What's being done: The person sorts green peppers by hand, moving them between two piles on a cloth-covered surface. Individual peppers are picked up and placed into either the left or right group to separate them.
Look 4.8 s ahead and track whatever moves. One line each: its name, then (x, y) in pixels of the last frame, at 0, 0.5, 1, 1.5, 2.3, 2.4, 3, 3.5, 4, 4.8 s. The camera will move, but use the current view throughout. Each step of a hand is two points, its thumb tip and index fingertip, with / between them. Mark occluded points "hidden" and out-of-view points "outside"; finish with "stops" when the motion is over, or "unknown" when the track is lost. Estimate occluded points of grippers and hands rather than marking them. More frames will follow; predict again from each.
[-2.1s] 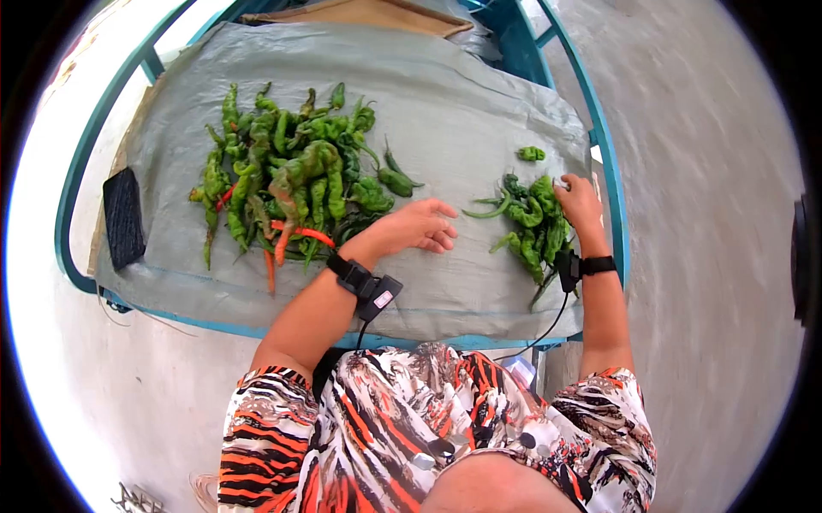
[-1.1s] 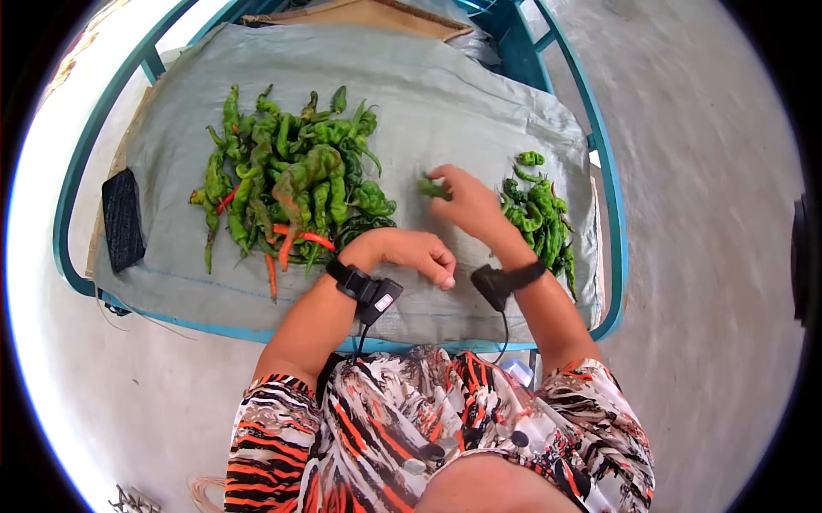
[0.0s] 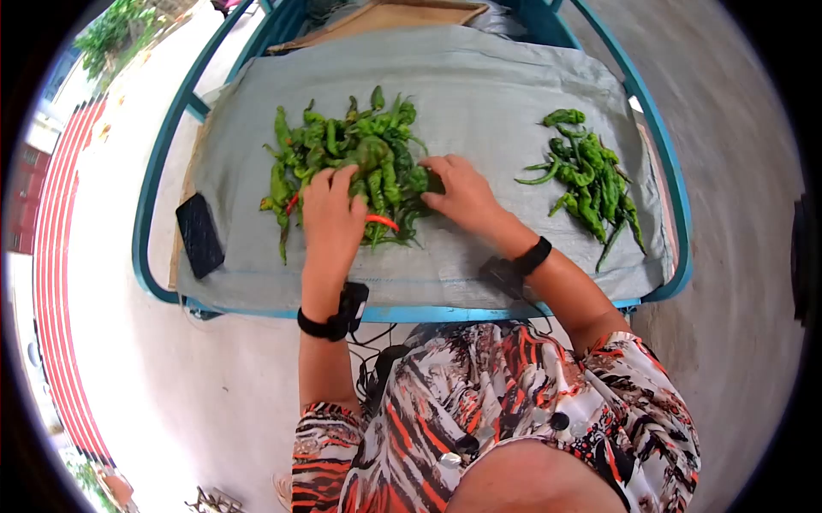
plump wrinkled green pepper: (416, 181) (583, 179) (583, 195) (583, 195) hidden hidden hidden hidden hidden hidden
large twisted green pepper with red tip: (363, 158) (353, 147) (524, 126) (551, 139) stops
curled dark green pepper: (410, 215) (410, 215) (410, 215) (410, 215) (466, 188) (498, 185) (528, 176) (497, 168) (497, 168) hidden
slim curved green pepper: hidden (428, 184) (428, 184) (428, 184) (428, 184) (428, 184) (428, 184) (445, 214) (518, 198) hidden
light green pepper: hidden hidden hidden hidden hidden hidden (384, 152) (384, 152) (384, 152) (397, 187)
left hand: (356, 196)/(350, 169) (345, 180)/(348, 166) (519, 154)/(514, 135) (557, 173)/(551, 147) (455, 198)/(460, 184) (488, 196)/(490, 177) (509, 187)/(517, 169) (433, 209)/(440, 203) (508, 215)/(517, 201) (385, 200)/(387, 178)
right hand: (428, 196)/(424, 165) (583, 198)/(597, 172) (524, 259)/(529, 236) (520, 256)/(524, 235) (522, 253)/(526, 235) (522, 253)/(526, 237) (522, 251)/(524, 235) (522, 250)/(522, 234) (522, 249)/(523, 234) (512, 202)/(515, 191)

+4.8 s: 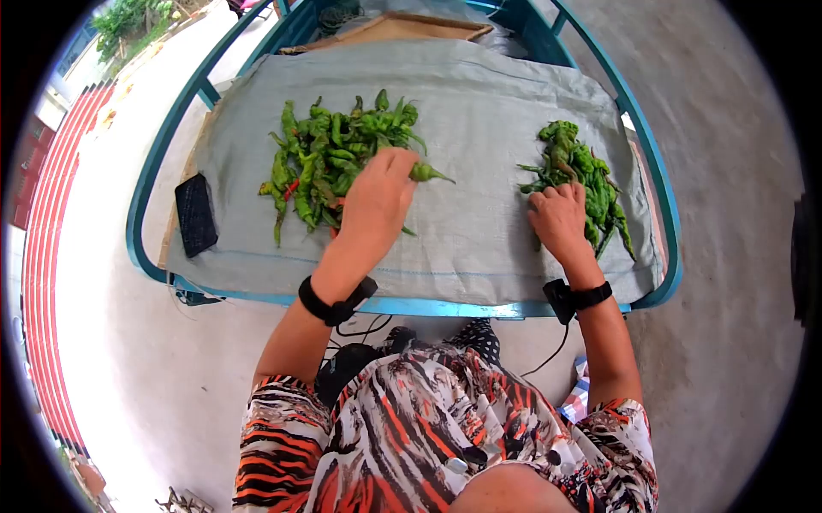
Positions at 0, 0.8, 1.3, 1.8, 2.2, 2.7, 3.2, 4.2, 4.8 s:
light green pepper: (424, 172) (566, 137) (533, 153) hidden hidden hidden hidden hidden hidden
crooked light green pepper: hidden hidden (417, 205) (528, 161) stops
slender dark green pepper: hidden hidden hidden (422, 209) (480, 194) (545, 216) (541, 214) (530, 211) (530, 211)
short green pepper: hidden hidden hidden (411, 227) (411, 227) (422, 202) (551, 189) hidden hidden
crinkled dark green pepper: hidden hidden hidden hidden hidden (402, 151) (402, 151) (400, 135) (470, 115)
left hand: (409, 186)/(414, 162) (388, 233)/(402, 218) (406, 219)/(411, 201) (411, 180)/(409, 171) (455, 193)/(449, 179) (430, 227)/(434, 211) (541, 215)/(561, 197) (277, 166)/(272, 170) (279, 170)/(275, 174)
right hand: (526, 208)/(529, 196) (577, 164)/(582, 145) (442, 223)/(434, 187) (537, 170)/(544, 153) (485, 217)/(486, 184) (561, 232)/(568, 212) (550, 244)/(551, 228) (393, 142)/(409, 125) (476, 100)/(469, 106)

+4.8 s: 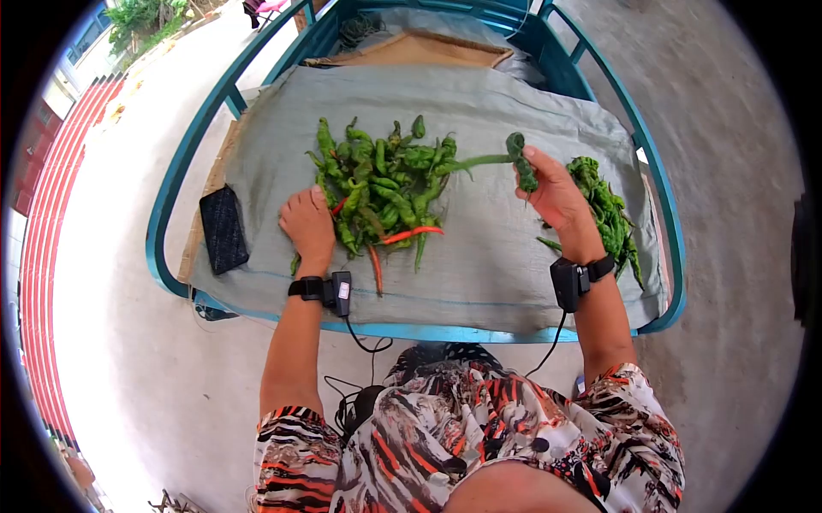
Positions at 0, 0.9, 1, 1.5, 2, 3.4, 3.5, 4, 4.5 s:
thin green pepper: (478, 162) (506, 188) (513, 186) (549, 159) (549, 159) hidden hidden hidden hidden
wrinkled bright green pepper: (417, 158) (417, 158) (417, 158) (417, 158) (418, 152) (535, 153) (535, 153) (535, 153) hidden
handful of long green peppers: hidden hidden hidden (435, 179) (435, 179) (435, 179) (438, 169) (480, 174) (565, 168)
right hand: (528, 148)/(519, 152) (511, 199)/(501, 188) (521, 194)/(510, 186) (500, 166)/(489, 150) (440, 158)/(426, 138) (438, 155)/(436, 137) (444, 178)/(433, 149) (485, 197)/(493, 174) (584, 188)/(586, 191)

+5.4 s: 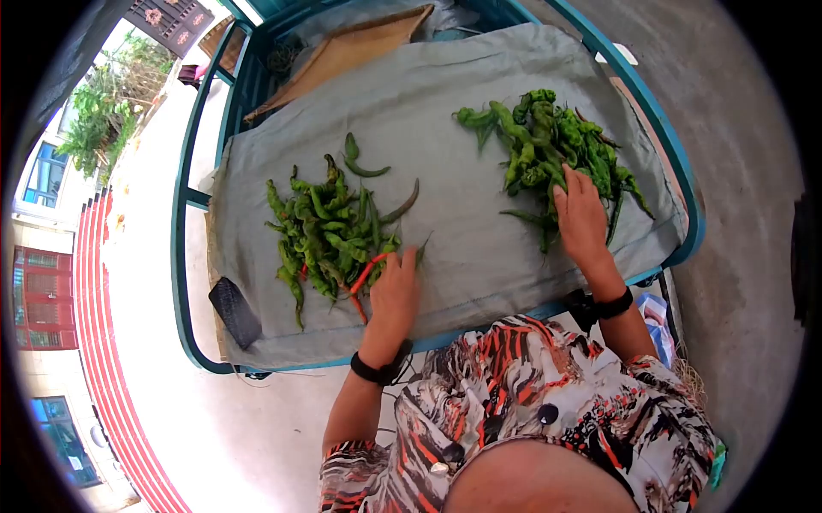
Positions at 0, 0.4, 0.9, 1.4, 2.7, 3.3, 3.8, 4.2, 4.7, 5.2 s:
straight tapered green pepper: (419, 256) (453, 234) (467, 222) stops
curved brownish green pepper: (403, 205) (403, 205) (404, 199) (481, 192) (493, 216) stops
pair of small green peppers: (357, 159) (357, 159) (357, 159) (357, 159) (488, 131) hidden hidden hidden hidden hidden
green pepper with orange tip: hidden hidden hidden (323, 183) (323, 183) (323, 186) (310, 194) (373, 175) (507, 159) hidden
left hand: (412, 279)/(408, 251) (457, 251)/(449, 212) (391, 216)/(392, 210) (472, 184)/(479, 160) (504, 150)/(498, 105) (330, 213)/(314, 192) (307, 200)/(308, 180) (396, 196)/(401, 177) (525, 184)/(528, 166) (486, 146)/(457, 108)
right hand: (556, 188)/(566, 165) (587, 205)/(596, 184) (562, 237)/(559, 223) (509, 266)/(502, 260) (498, 268)/(490, 263) stops

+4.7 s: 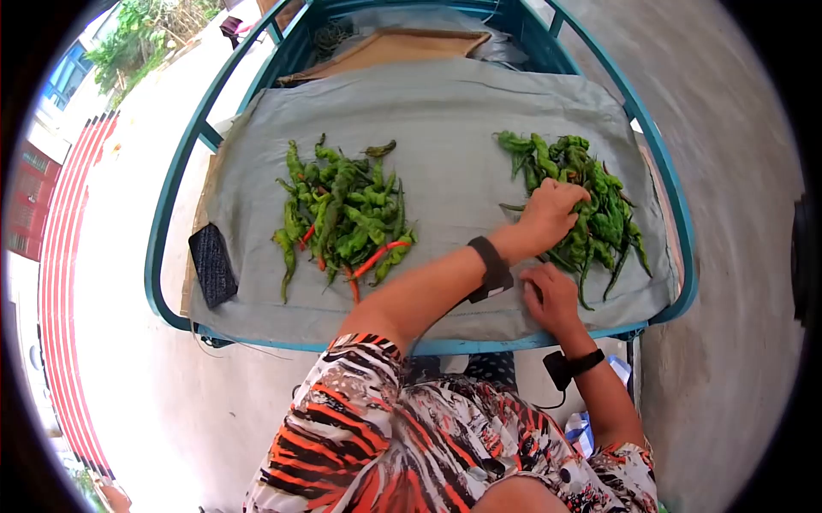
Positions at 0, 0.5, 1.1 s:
small olive green pepper: (380, 150) (380, 150) (400, 157)
left hand: (575, 213)/(584, 197) (546, 169)/(528, 126) (395, 173)/(391, 163)

